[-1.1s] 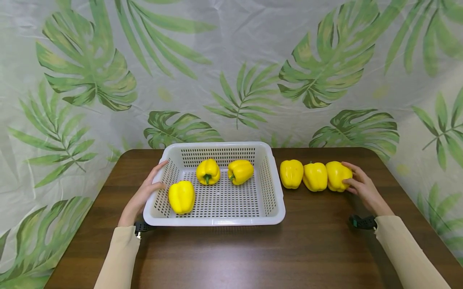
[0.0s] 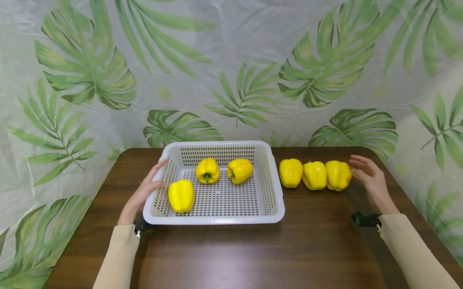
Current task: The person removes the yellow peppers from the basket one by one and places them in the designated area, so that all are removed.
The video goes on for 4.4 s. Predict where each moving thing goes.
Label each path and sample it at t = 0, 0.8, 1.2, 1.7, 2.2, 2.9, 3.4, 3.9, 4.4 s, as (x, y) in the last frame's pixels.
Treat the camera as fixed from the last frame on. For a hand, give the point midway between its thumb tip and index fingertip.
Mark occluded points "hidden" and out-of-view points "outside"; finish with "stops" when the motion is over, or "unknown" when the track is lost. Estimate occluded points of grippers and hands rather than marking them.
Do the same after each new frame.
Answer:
right hand: (352, 162) (315, 163) (296, 163) (276, 159) (250, 157) (222, 166) (203, 178) (191, 187) (186, 191)

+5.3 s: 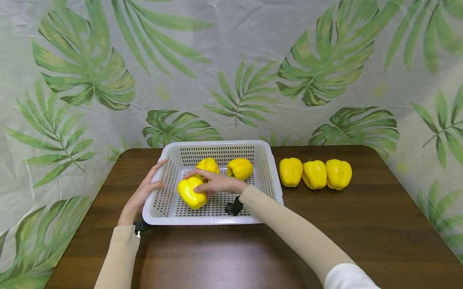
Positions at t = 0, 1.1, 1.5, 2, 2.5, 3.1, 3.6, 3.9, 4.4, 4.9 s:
yellow bell pepper: (192, 193) (215, 180) (229, 174) (244, 171) (261, 168) (279, 168) (291, 171) (295, 177) (298, 188) (299, 199)
right hand: (194, 184) (218, 170) (231, 164) (248, 159) (265, 156) (285, 155) (297, 161) (301, 166) (304, 178) (306, 189)

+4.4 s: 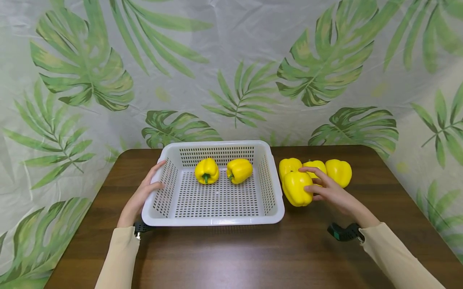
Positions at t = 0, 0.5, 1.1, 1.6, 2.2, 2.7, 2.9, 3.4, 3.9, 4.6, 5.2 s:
yellow bell pepper: (298, 189) (299, 199) (303, 203) stops
right hand: (304, 178) (306, 189) (308, 193) (309, 192) (313, 179) (302, 168) (295, 165) (274, 158) (251, 155) (239, 156) (238, 160)

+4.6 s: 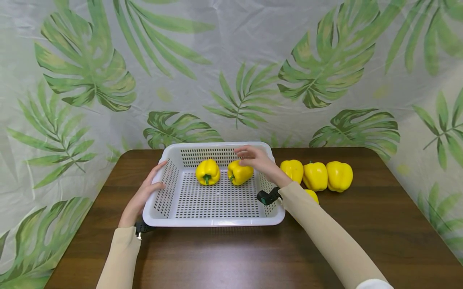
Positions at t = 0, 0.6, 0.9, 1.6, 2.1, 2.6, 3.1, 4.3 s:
right hand: (240, 157) (239, 161) (241, 165) (238, 168) (237, 170) (235, 172) (235, 169) (247, 160)

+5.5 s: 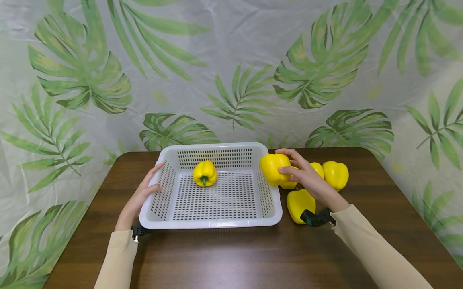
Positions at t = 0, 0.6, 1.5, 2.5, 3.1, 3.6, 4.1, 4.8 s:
yellow bell pepper: (276, 169) (299, 174) (323, 184) (329, 203) stops
right hand: (280, 159) (303, 163) (328, 174) (334, 193) (333, 195) (337, 190) (336, 177) (303, 165)

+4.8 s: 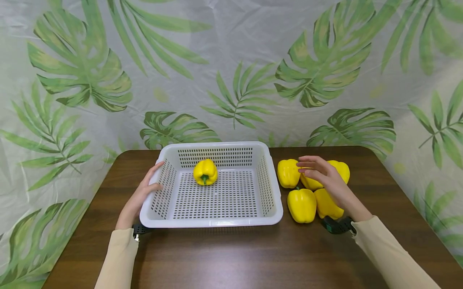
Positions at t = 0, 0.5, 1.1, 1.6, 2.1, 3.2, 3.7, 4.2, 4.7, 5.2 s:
right hand: (304, 164) (274, 156) (241, 154) (224, 156) (213, 159) (209, 171) (209, 172) (211, 169) (212, 169) (213, 165)

